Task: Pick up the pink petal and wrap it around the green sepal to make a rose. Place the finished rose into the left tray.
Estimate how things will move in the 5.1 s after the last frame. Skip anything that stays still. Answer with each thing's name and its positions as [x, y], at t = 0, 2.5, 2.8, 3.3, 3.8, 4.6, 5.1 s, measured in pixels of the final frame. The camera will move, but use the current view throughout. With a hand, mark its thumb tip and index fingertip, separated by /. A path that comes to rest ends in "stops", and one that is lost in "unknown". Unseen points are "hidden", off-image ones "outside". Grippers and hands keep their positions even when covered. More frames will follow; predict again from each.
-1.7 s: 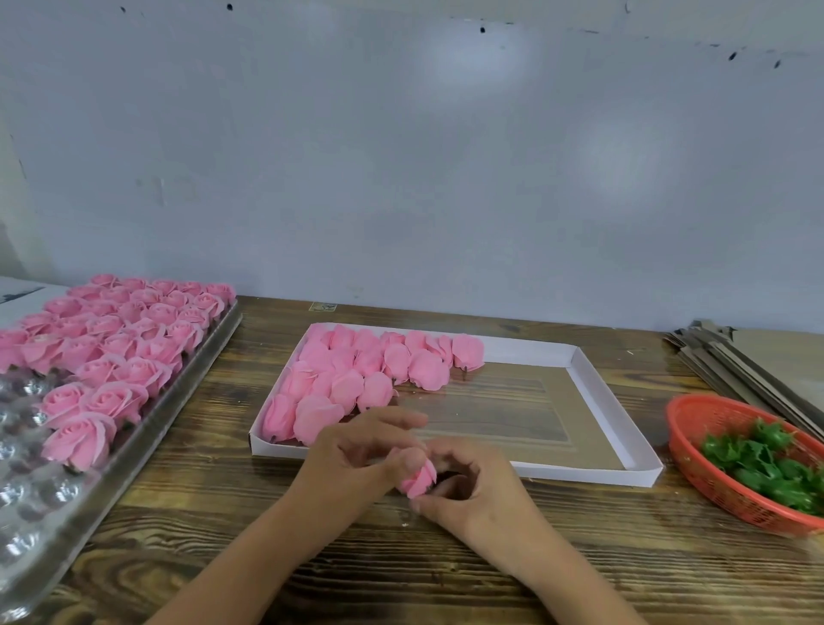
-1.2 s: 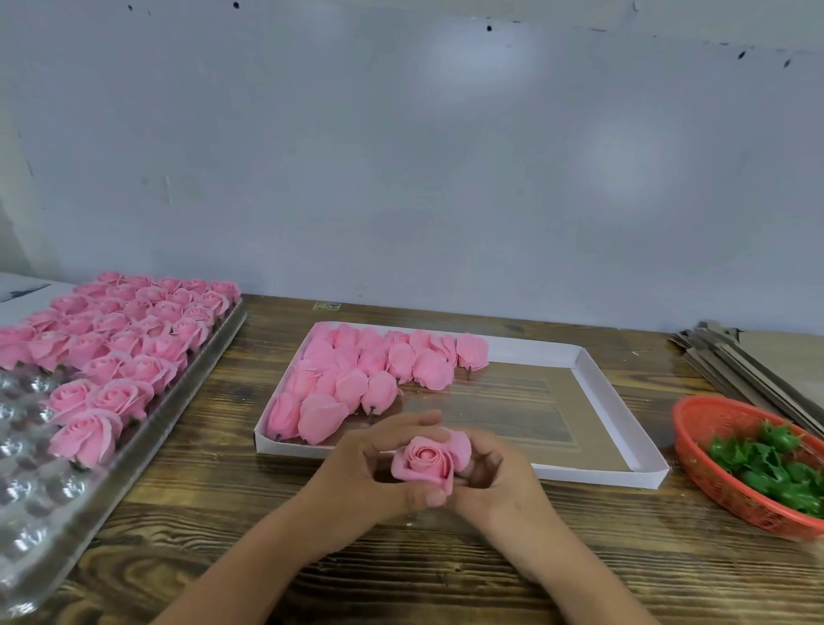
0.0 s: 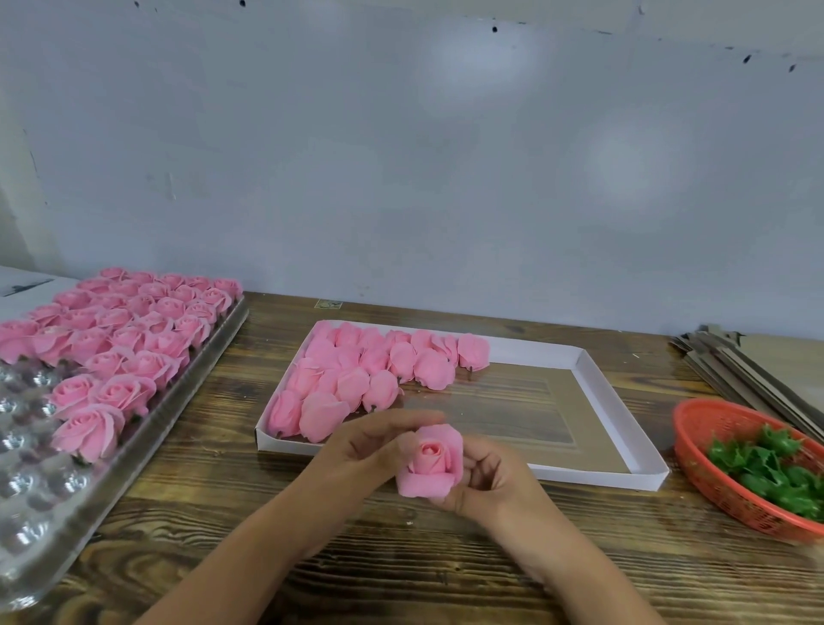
pink foam rose: [431, 461] [59, 373] [63, 370] [68, 366] [74, 374] stops
left hand: [426, 426]/[447, 413] [87, 412]/[81, 385] [56, 401]/[58, 376] [45, 408]/[67, 373] [59, 416]/[71, 382] [54, 417]/[68, 375] [70, 422]/[83, 385]
right hand: [414, 488]/[403, 447] [444, 463]/[439, 409] [444, 462]/[439, 411] [442, 465]/[438, 414] stops

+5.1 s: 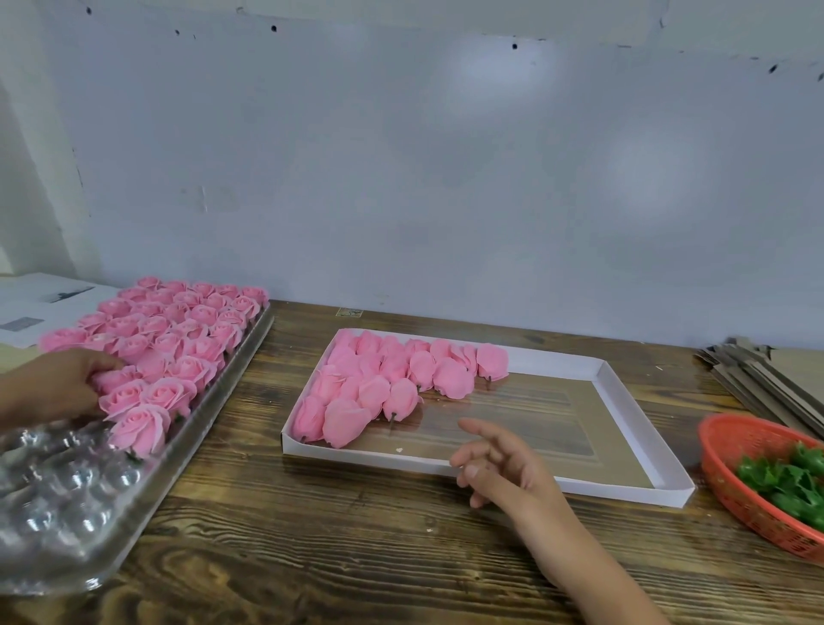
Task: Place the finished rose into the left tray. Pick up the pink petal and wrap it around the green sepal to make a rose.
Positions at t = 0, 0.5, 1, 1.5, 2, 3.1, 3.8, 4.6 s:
pink foam rose: [402, 399] [402, 399] [402, 399] [402, 399] [399, 396] [467, 411] [451, 415] [443, 429]
left hand: [109, 422]/[121, 388] [90, 357]/[125, 318] [413, 466]/[406, 469] [401, 458]/[393, 469] [402, 463]/[410, 453] [470, 428]/[469, 422] [507, 435]/[497, 401] [474, 403]/[486, 422]
right hand: [463, 472]/[456, 428] [465, 472]/[456, 427] [471, 465]/[462, 448] [459, 437]/[472, 452] [388, 406]/[399, 412] [459, 432]/[465, 413] [467, 423]/[439, 408] [450, 429]/[433, 451]

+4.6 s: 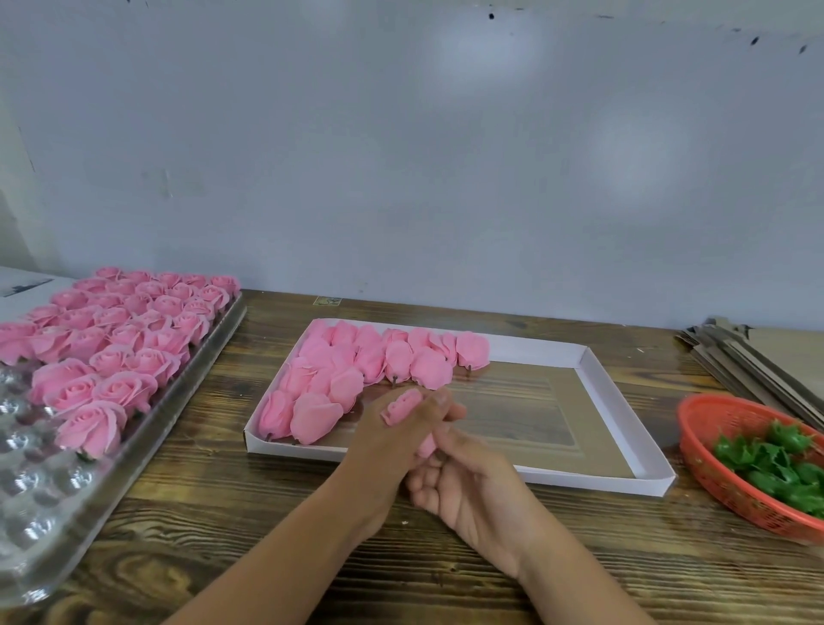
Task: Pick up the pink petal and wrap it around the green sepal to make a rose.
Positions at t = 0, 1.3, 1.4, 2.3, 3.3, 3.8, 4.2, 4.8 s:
pink foam rose: [411, 419] [413, 417] [422, 419] [441, 425] stops
left hand: [447, 391]/[461, 410] [446, 386]/[460, 402] [456, 396]/[460, 405] [449, 428]/[451, 401] [443, 420]/[447, 393] [447, 425]/[455, 393] [443, 422]/[446, 396] [443, 425]/[440, 396]
right hand: [422, 419]/[404, 442] [424, 414]/[402, 431] [439, 400]/[402, 429] [461, 401]/[440, 406] [448, 413]/[439, 395] [454, 412]/[445, 397] [451, 420]/[441, 398] [691, 410]/[669, 414]

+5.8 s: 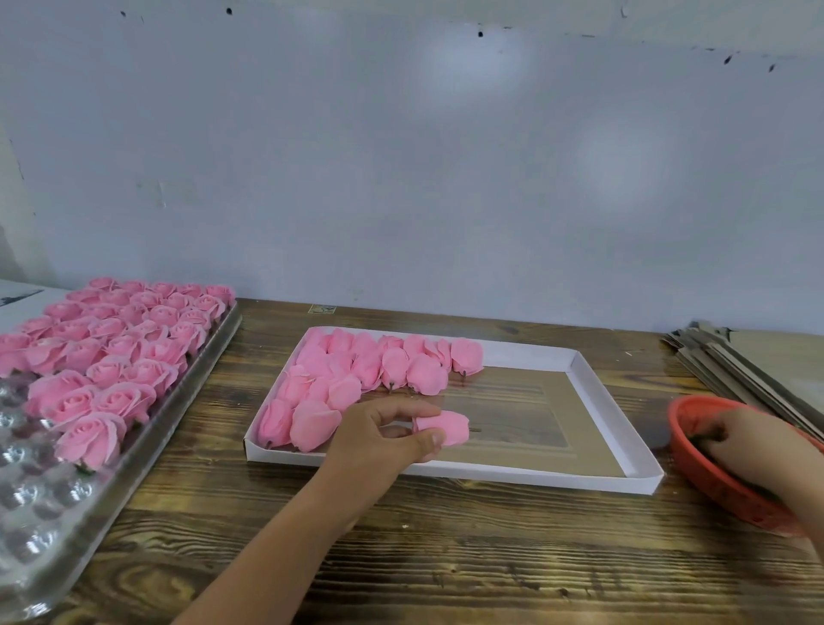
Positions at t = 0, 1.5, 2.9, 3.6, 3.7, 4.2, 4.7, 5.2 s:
pink foam rose: [443, 429] [441, 426] [446, 427] [432, 416] [432, 417] [428, 415] stops
green plastic sepal: hidden [729, 417] [512, 399] [462, 409] [460, 410] stops
left hand: [443, 435]/[444, 408] [442, 432]/[440, 407] [448, 436]/[446, 408] [435, 420]/[434, 397] [436, 421]/[436, 395] [431, 417]/[428, 395] stops
right hand: [703, 443]/[692, 445] [724, 432]/[729, 442] [510, 407]/[494, 394] [466, 420]/[453, 392] [464, 423]/[455, 392] [460, 429]/[457, 392] [458, 431]/[455, 395] [458, 436]/[453, 395]

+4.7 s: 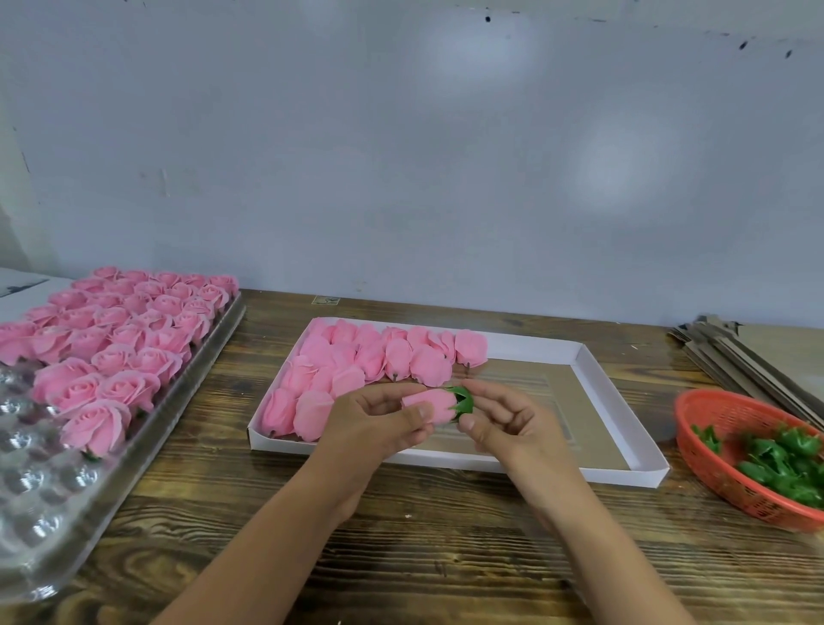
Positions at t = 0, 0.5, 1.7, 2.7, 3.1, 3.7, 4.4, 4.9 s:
pink foam rose: [430, 406] [429, 406] [429, 404] [431, 411] [432, 416] [434, 431] [434, 418] [433, 422]
green plastic sepal: [460, 401] [460, 403] [457, 401] [455, 411] [453, 416] [455, 417] [457, 419] [456, 424]
left hand: [431, 407]/[432, 387] [431, 406]/[431, 387] [429, 405]/[426, 385] [435, 411]/[439, 393] [440, 416]/[442, 397] [462, 437]/[458, 415] [447, 420]/[445, 396] [447, 428]/[443, 402]
right hand: [461, 422]/[459, 386] [462, 427]/[457, 386] [458, 421]/[456, 387] [464, 412]/[458, 400] [461, 416]/[455, 403] [439, 431]/[439, 424] [463, 424]/[460, 415] [460, 427]/[457, 413]

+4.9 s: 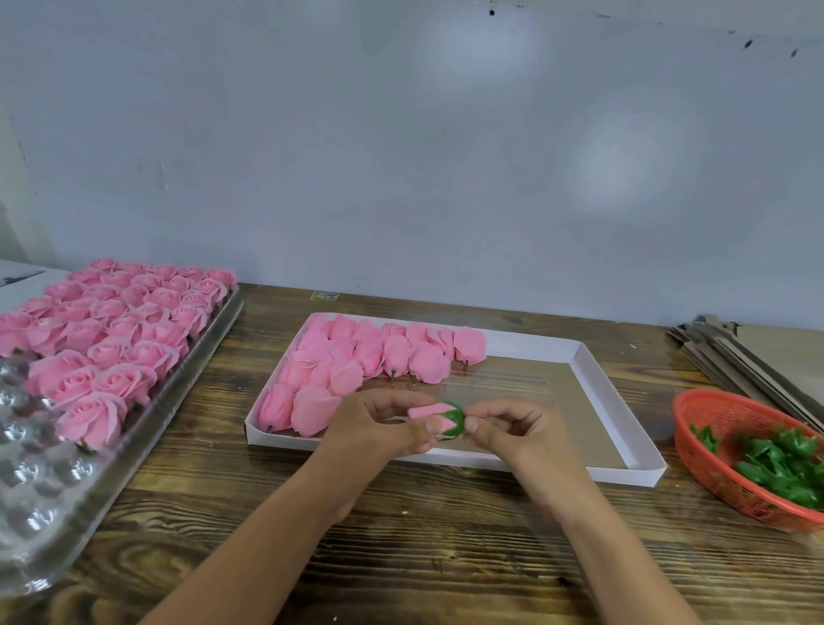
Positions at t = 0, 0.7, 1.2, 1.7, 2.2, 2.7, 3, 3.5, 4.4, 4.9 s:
pink foam rose: [431, 419] [432, 410] [449, 401] [450, 402] [442, 407] [433, 421] [427, 440] [438, 422] stops
green plastic sepal: [455, 421] [446, 434] [450, 428] [448, 429] [446, 438] [431, 450] [426, 465] hidden hidden [439, 444]
left hand: [445, 425]/[441, 399] [442, 423]/[429, 365] [456, 429]/[443, 367] [431, 413]/[441, 372] [452, 425]/[441, 363] [439, 404]/[450, 369] [453, 418]/[465, 416] [471, 464]/[457, 380] [463, 432]/[466, 397] [420, 391]/[429, 369]
right hand: [458, 424]/[455, 411] [431, 448]/[421, 415] [427, 434]/[436, 400] [437, 430]/[425, 404] [429, 448]/[420, 409] [424, 455]/[411, 418] [416, 470]/[401, 429] [420, 453]/[412, 407] [422, 454]/[411, 413] [426, 449]/[421, 407]

